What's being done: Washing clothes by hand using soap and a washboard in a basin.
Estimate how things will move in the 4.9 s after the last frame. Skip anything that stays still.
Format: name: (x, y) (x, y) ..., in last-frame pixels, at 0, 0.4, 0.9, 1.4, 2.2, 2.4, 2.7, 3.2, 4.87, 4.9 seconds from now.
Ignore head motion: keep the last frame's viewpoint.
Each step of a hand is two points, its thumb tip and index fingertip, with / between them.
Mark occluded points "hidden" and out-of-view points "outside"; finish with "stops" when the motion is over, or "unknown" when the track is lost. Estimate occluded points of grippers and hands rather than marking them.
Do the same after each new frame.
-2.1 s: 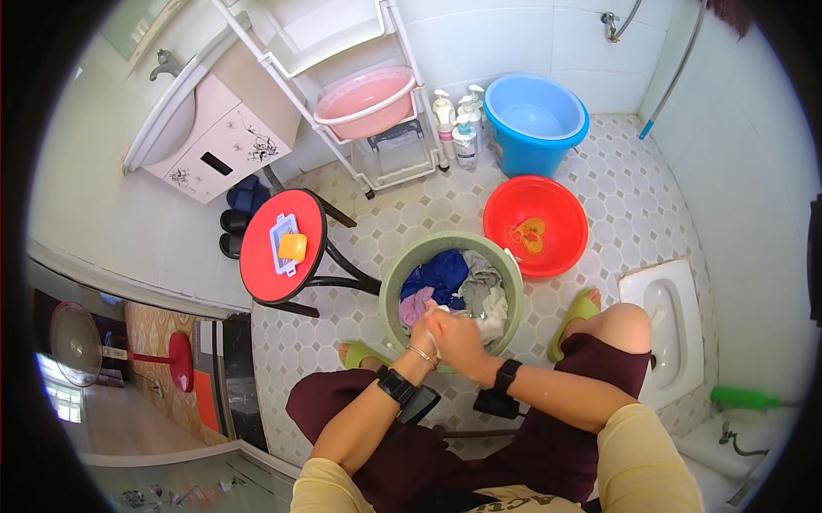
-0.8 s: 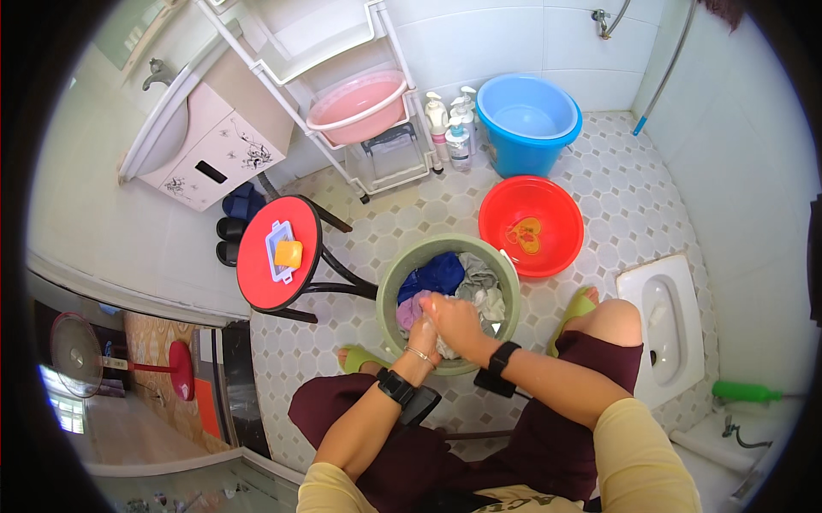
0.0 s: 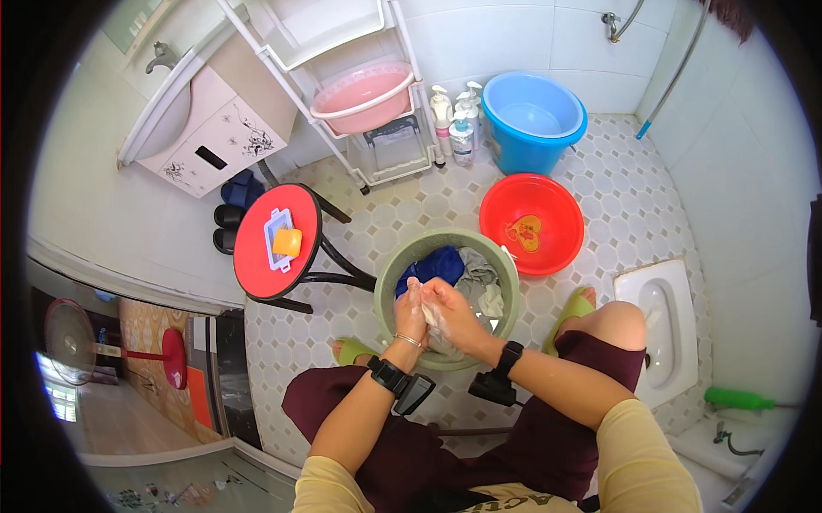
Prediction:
white patterned garment: (434, 323) (447, 302) (453, 301) (434, 301) (426, 309) (447, 312) (458, 301) (438, 298) (447, 324) (445, 319)
left hand: (410, 279)/(426, 289) (417, 265)/(433, 281) (427, 263)/(442, 273) (412, 269)/(435, 279) (410, 291)/(432, 295) (428, 288)/(450, 305) (420, 288)/(432, 300) (418, 277)/(418, 283) (431, 281)/(443, 283) (428, 280)/(442, 282)
right hand: (430, 288)/(427, 296) (462, 267)/(453, 281) (460, 266)/(455, 280) (436, 284)/(437, 297) (411, 308)/(422, 313) (439, 276)/(448, 289) (482, 244)/(476, 263) (453, 278)/(459, 289) (428, 284)/(434, 287) (426, 282)/(433, 286)

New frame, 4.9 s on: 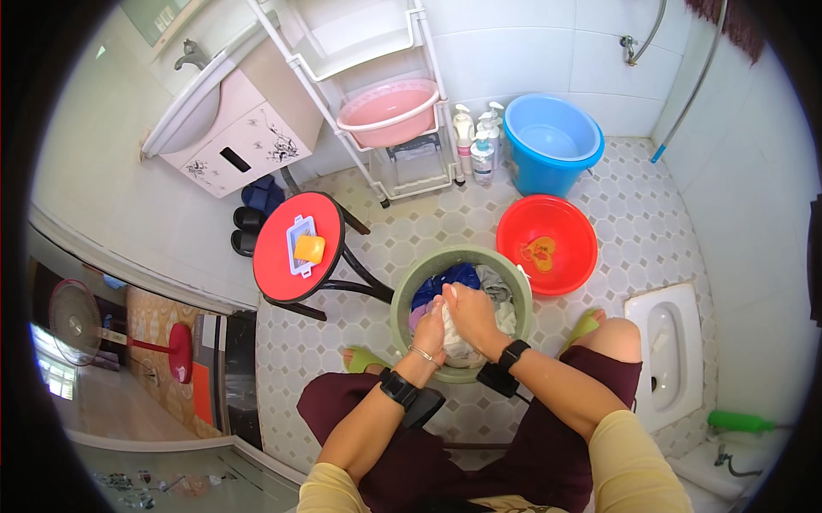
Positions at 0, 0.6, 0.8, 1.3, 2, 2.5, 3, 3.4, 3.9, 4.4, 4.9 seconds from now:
white patterned garment: (455, 333) (454, 316) (454, 305) (448, 296) (484, 312) (448, 312) (453, 317) (451, 321) (447, 314) (436, 329) (433, 341)
left hand: (439, 294)/(452, 297) (431, 298)/(440, 304) (431, 289)/(462, 302) (437, 313)/(445, 292) (473, 336)/(469, 328) (423, 293)/(418, 297) (437, 330)/(429, 337) (418, 327)/(403, 327) (420, 299)/(438, 301) (426, 306)/(434, 298) (431, 312)/(438, 310)
right hand: (438, 296)/(444, 300) (455, 288)/(461, 291) (443, 339)/(449, 334) (479, 292)/(465, 313) (494, 273)/(489, 273) (485, 313)/(490, 300) (464, 292)/(465, 299) (488, 297)/(497, 283) (470, 269)/(474, 259) (435, 319)/(429, 307) (427, 343)/(414, 337)

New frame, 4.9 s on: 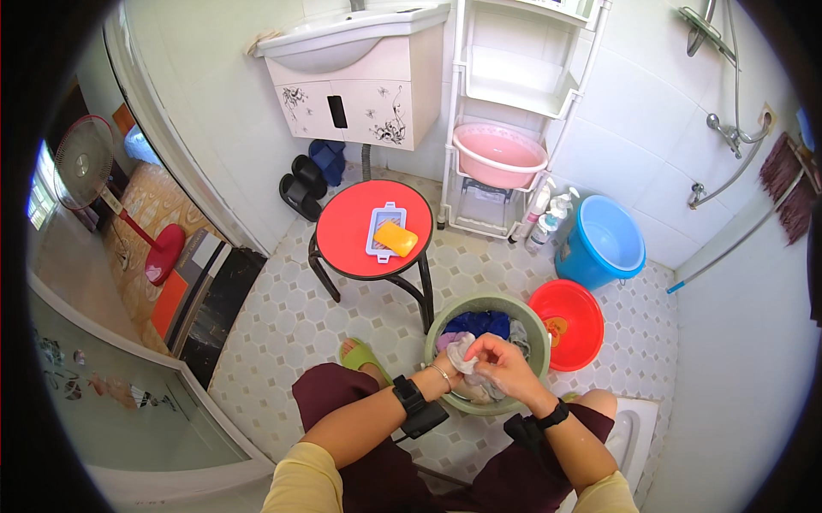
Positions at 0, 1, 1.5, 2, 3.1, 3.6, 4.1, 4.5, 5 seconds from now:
white patterned garment: (471, 368) (426, 343) (420, 342) (425, 337) (468, 359) (453, 349) (453, 369) stops
yellow soap bar: (396, 237) (392, 236) (399, 220) (499, 360) (486, 321) (475, 317) (474, 299) (444, 293) (389, 240)
left hand: (470, 342)/(476, 343) (410, 318)/(442, 317) (404, 316)/(439, 312) (403, 312)/(440, 308) (461, 333)/(489, 330) (435, 320)/(471, 321) (440, 340)/(459, 344) (453, 348)/(471, 356) (448, 345)/(466, 352)
right hand: (478, 369)/(471, 359) (406, 248)/(408, 228) (409, 241)/(412, 222) (491, 365)/(490, 362) (478, 333)/(483, 310) (465, 331)/(471, 305) (466, 293)/(468, 304) (446, 305)/(445, 305) (398, 240)/(395, 245)

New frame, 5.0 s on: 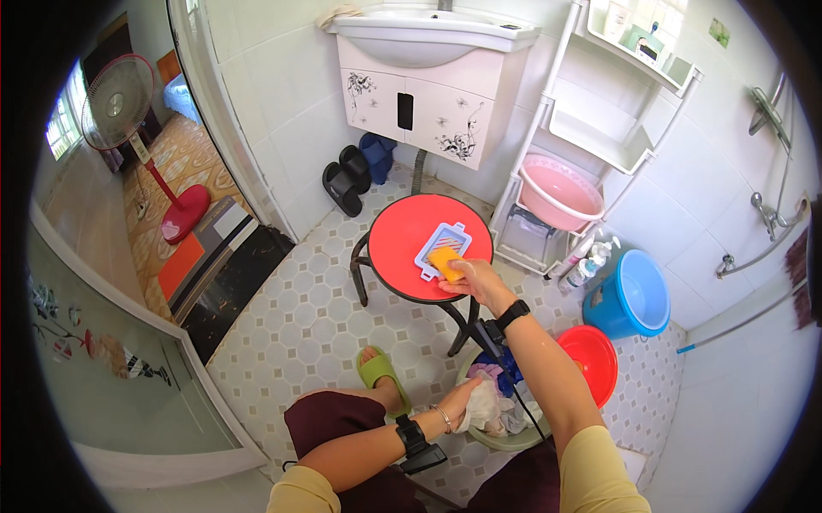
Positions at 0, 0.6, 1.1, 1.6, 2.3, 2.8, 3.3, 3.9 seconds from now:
white patterned garment: (484, 404) (502, 410) (517, 396) (502, 396) (507, 405) (519, 375) (505, 413) (517, 396)
left hand: (480, 378)/(495, 386) (505, 397)/(510, 394) (503, 389)/(501, 388) (506, 370)/(508, 378) (524, 380)/(521, 382) (504, 358)/(504, 359) (512, 369)/(519, 381) (521, 376)/(524, 382)
right hand: (453, 264)/(446, 267) (519, 370)/(512, 359) (544, 389)/(535, 385) (524, 388)/(522, 391) (526, 383)/(519, 382) (531, 387)/(543, 369) (525, 380)/(523, 384) (544, 377)/(540, 377)

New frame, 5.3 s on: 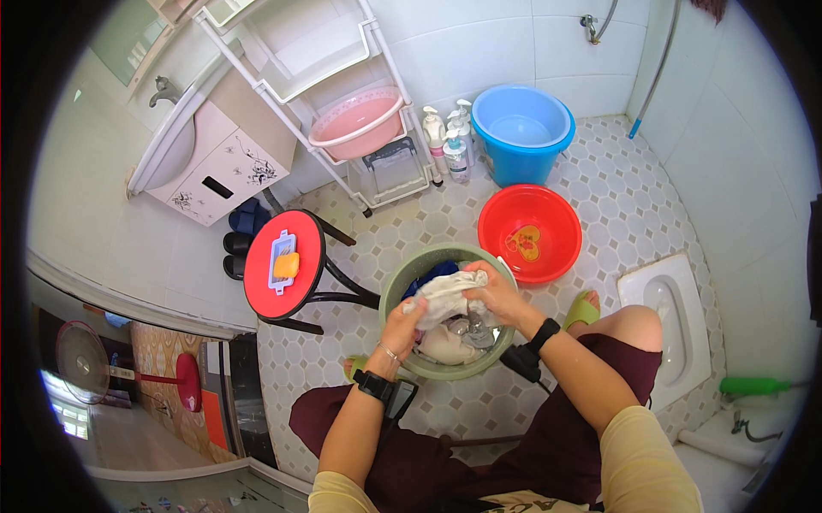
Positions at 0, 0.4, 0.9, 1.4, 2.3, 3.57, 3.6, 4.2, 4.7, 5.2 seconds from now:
white patterned garment: (444, 298) (438, 340) (456, 337) (423, 325) (441, 314) (439, 318) (439, 316) (434, 312) (453, 327) (451, 330)
left hand: (432, 302)/(435, 298) (420, 296)/(438, 299) (437, 303)/(459, 309) (412, 301)/(432, 308) (424, 304)/(421, 301) (432, 319)/(431, 311) (431, 316)/(430, 309) (413, 294)/(434, 298) (439, 293)/(461, 292) (441, 294)/(459, 296)
right hand: (466, 291)/(463, 276) (418, 319)/(427, 316) (444, 297)/(451, 292) (409, 332)/(417, 330) (455, 311)/(455, 303) (461, 331)/(458, 313) (464, 331)/(460, 313) (423, 311)/(427, 310) (443, 291)/(452, 294) (442, 291)/(450, 290)

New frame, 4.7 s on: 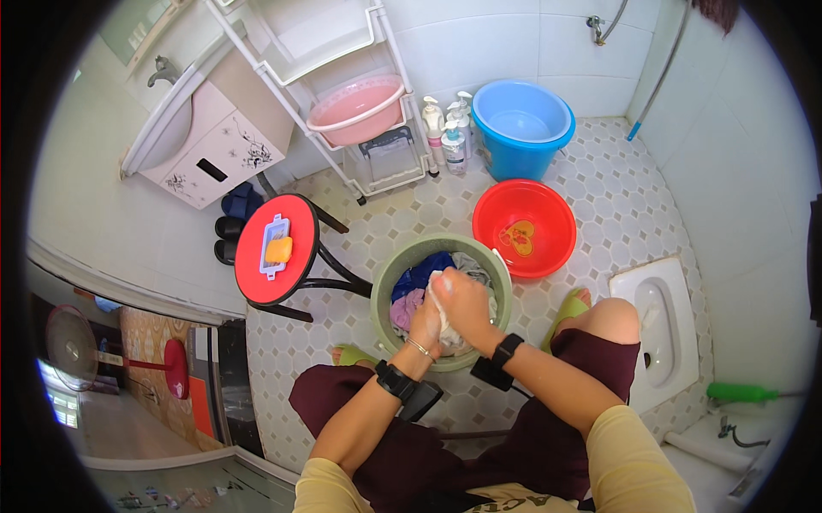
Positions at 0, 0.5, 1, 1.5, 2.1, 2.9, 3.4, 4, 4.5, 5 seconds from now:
white patterned garment: (444, 318) (443, 322) (417, 304) (430, 313) (459, 309) (467, 307) (456, 308) (447, 320) (442, 319) (419, 307)
left hand: (431, 283)/(453, 283) (433, 285)/(451, 287) (417, 294)/(435, 295) (423, 295)/(445, 293) (456, 273)/(476, 279) (458, 282)/(476, 288) (449, 278)/(466, 295) (443, 288)/(461, 291) (437, 291)/(453, 292) (423, 296)/(440, 297)
right hand: (436, 282)/(444, 285) (435, 281)/(442, 281) (413, 305)/(425, 309) (424, 299)/(434, 301) (449, 274)/(460, 283) (454, 270)/(462, 278) (445, 284)/(453, 291) (439, 287)/(449, 289) (439, 287)/(449, 289) (417, 312)/(429, 314)

